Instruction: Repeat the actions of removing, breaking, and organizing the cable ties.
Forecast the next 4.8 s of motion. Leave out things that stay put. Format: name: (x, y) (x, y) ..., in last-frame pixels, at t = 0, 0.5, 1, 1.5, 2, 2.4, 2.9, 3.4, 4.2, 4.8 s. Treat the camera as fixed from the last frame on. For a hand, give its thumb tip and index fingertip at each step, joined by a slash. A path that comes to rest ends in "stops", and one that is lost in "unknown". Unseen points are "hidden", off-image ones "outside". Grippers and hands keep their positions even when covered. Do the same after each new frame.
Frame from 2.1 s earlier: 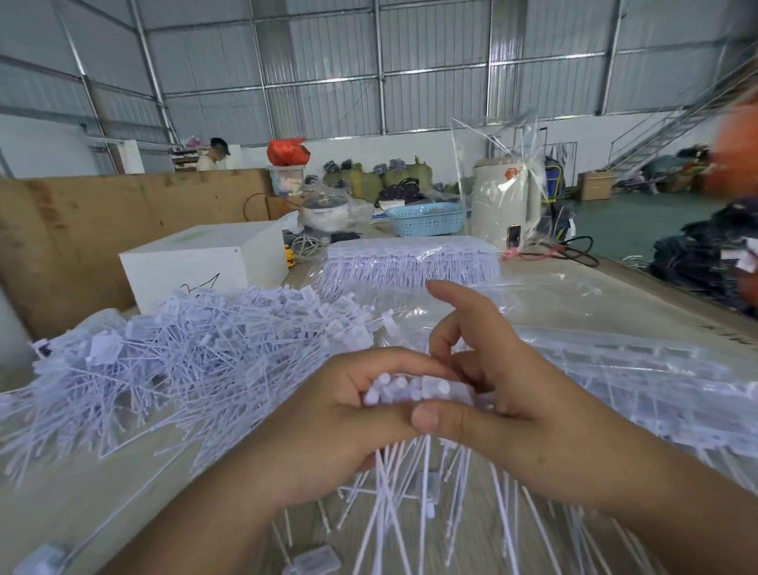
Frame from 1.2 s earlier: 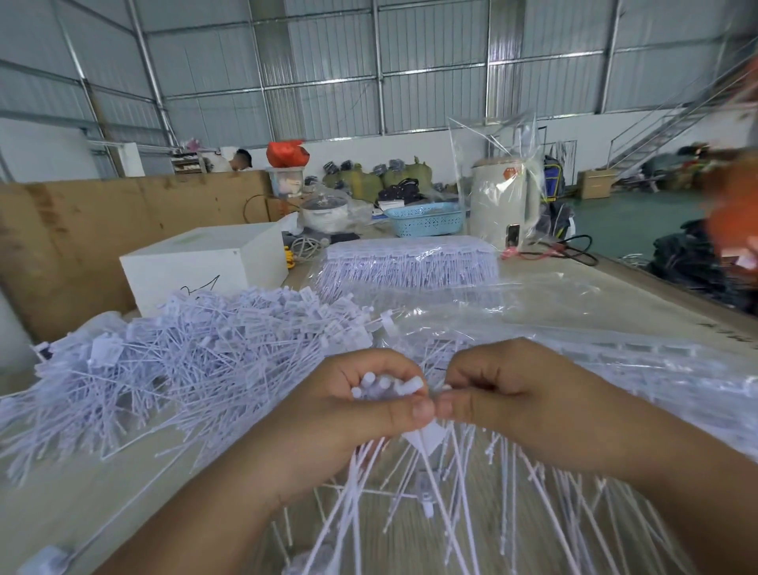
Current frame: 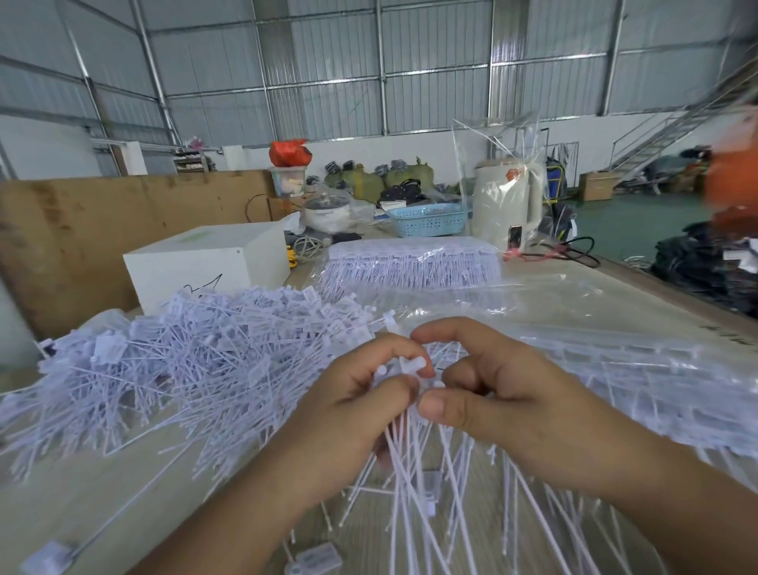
bunch of white cable ties: (405, 379) (390, 387) (396, 386) (392, 372) (394, 378) (383, 370) (373, 355) (355, 347) (393, 362) (386, 360)
left hand: (416, 388)/(437, 383) (430, 405)/(424, 388) (414, 394)/(427, 393) (439, 399)/(425, 366) (418, 401)/(436, 368) (411, 372)/(410, 358) (400, 335)/(380, 334) (377, 318)/(354, 324) (440, 349)/(425, 344) (420, 369)/(408, 340)
right hand: (422, 404)/(406, 346) (430, 403)/(410, 370) (410, 397)/(416, 415) (420, 387)/(427, 353) (420, 403)/(418, 367) (410, 410)/(409, 351) (413, 372)/(459, 411) (391, 360)/(408, 398) (411, 401)/(400, 335) (411, 415)/(469, 442)

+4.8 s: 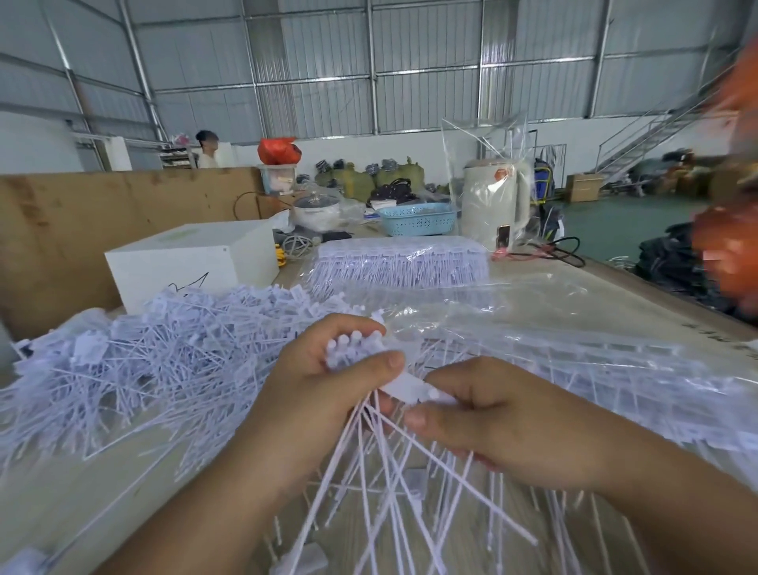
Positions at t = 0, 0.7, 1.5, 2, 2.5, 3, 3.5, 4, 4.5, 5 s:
bunch of white cable ties: (373, 358) (364, 336) (360, 334) (353, 325) (370, 314) (309, 305) (402, 325) (399, 352) (394, 337) (405, 349)
left hand: (407, 366)/(395, 338) (389, 328)/(377, 306) (384, 330)/(372, 311) (374, 319)/(365, 294) (397, 313)/(389, 288) (329, 292)/(315, 269) (403, 341)/(431, 275) (436, 358)/(440, 332) (411, 321)/(414, 339) (411, 319)/(414, 330)
right hand: (398, 412)/(455, 439) (387, 365)/(382, 398) (371, 376)/(408, 405) (379, 361)/(427, 389) (400, 341)/(446, 373) (486, 275)/(512, 310) (434, 358)/(450, 340) (418, 344)/(445, 341) (405, 352)/(446, 385) (417, 339)/(417, 336)

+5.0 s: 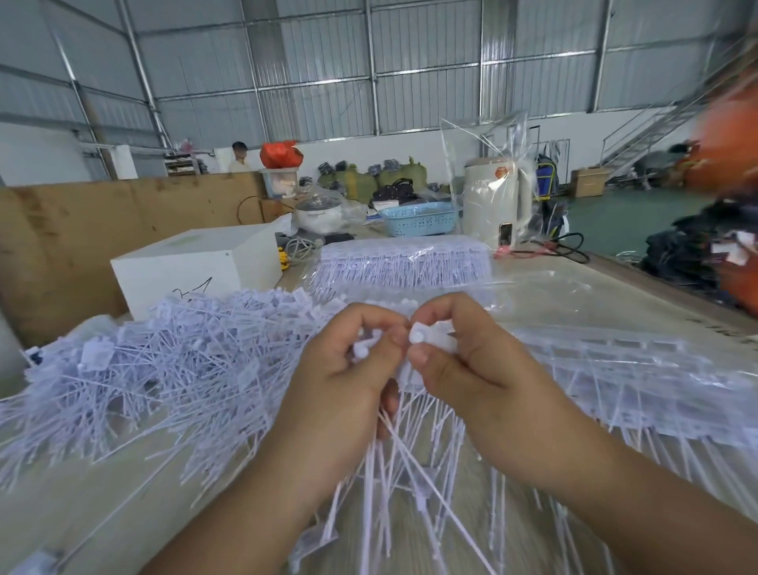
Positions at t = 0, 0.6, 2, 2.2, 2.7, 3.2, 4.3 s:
bunch of white cable ties: (400, 350) (351, 320) (368, 324) (320, 321) hidden hidden hidden
left hand: (406, 320)/(410, 331) (373, 335)/(367, 298) (388, 358)/(368, 309) (310, 343)/(301, 270) (405, 377)/(400, 340) (419, 417)/(422, 411) (372, 467)/(345, 420)
right hand: (412, 340)/(412, 337) (345, 444)/(351, 389) (353, 433)/(350, 454) (387, 404)/(388, 414) (462, 386)/(470, 365) (464, 386)/(477, 392) (471, 365)/(491, 332)

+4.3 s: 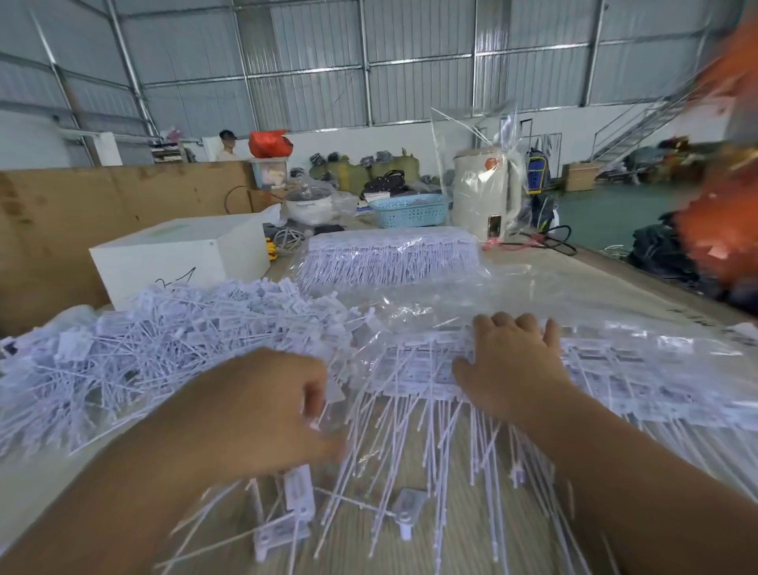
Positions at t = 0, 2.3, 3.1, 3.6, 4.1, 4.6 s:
strip of white cable ties: hidden (347, 348) (425, 309) (393, 307) (373, 326) (384, 387)
left hand: (350, 453)/(325, 408) (351, 303)/(346, 339) (400, 339)/(404, 356) (342, 338)/(324, 323) (345, 351)/(321, 360) (373, 396)/(378, 381)
right hand: (455, 354)/(475, 321) (351, 436)/(354, 449) (453, 272)/(432, 276) (453, 275)/(444, 283) (413, 302)/(466, 360) (357, 401)/(369, 388)

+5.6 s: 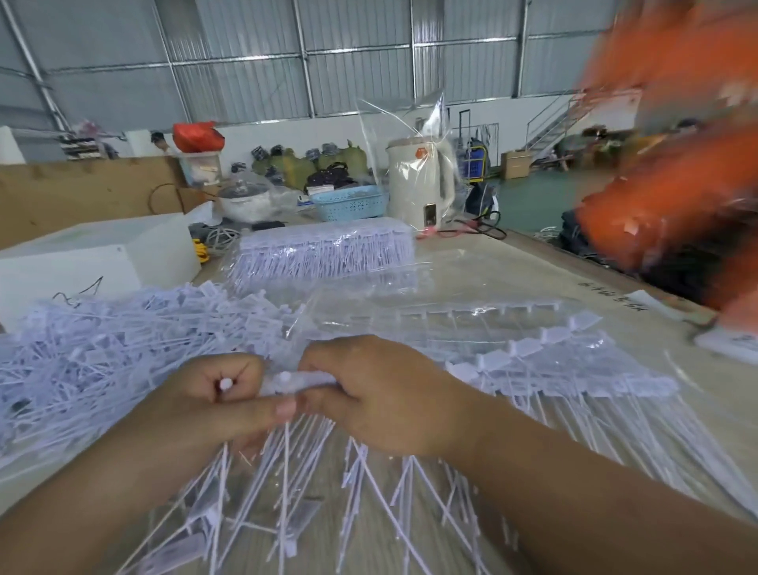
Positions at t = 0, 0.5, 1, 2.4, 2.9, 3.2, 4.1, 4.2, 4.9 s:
strip of white cable ties: (290, 383) (291, 372) (288, 390) (281, 381) (282, 370) (283, 387) (276, 381) (266, 381) (276, 382)
left hand: (299, 426)/(217, 413) (301, 397)/(274, 383) (287, 434)/(240, 428) (316, 415)/(267, 400) (301, 415)/(327, 344) (298, 444)/(324, 405) (286, 431)/(321, 391) (271, 434)/(308, 401) (338, 424)/(319, 407)
right hand: (290, 397)/(311, 392) (299, 391)/(300, 377) (304, 415)/(336, 407) (312, 378)/(361, 394) (295, 385)/(295, 344) (293, 401)/(297, 373) (286, 418)/(272, 331) (271, 425)/(256, 331) (303, 371)/(292, 308)

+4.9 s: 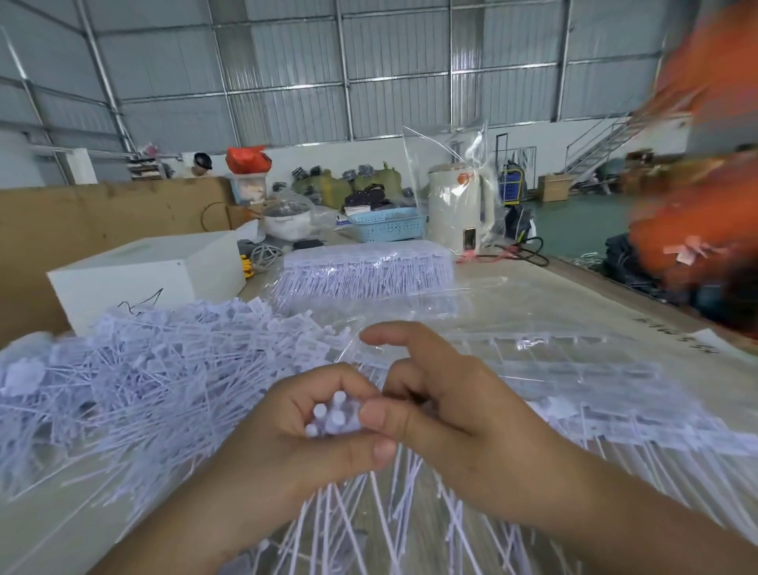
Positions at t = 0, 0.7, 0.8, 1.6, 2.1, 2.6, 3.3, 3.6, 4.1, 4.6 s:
strip of white cable ties: (338, 415) (328, 389) (351, 398) (341, 396) (339, 411) (345, 446) (330, 405) (352, 411) (325, 416) (349, 427)
left hand: (400, 464)/(379, 444) (403, 408)/(363, 380) (393, 429)/(400, 375) (391, 416)/(357, 415) (371, 456)/(391, 371) (374, 502)/(390, 462) (384, 423)/(365, 413) (377, 463)/(390, 394) (342, 476)/(356, 418) (355, 476)/(380, 431)
right hand: (363, 404)/(354, 340) (402, 367)/(414, 381) (383, 415)/(373, 388) (377, 376)/(429, 404) (368, 417)/(382, 387) (361, 455)/(404, 447) (411, 347)/(422, 363) (375, 421)/(354, 372) (384, 418)/(444, 446) (396, 450)/(410, 440)

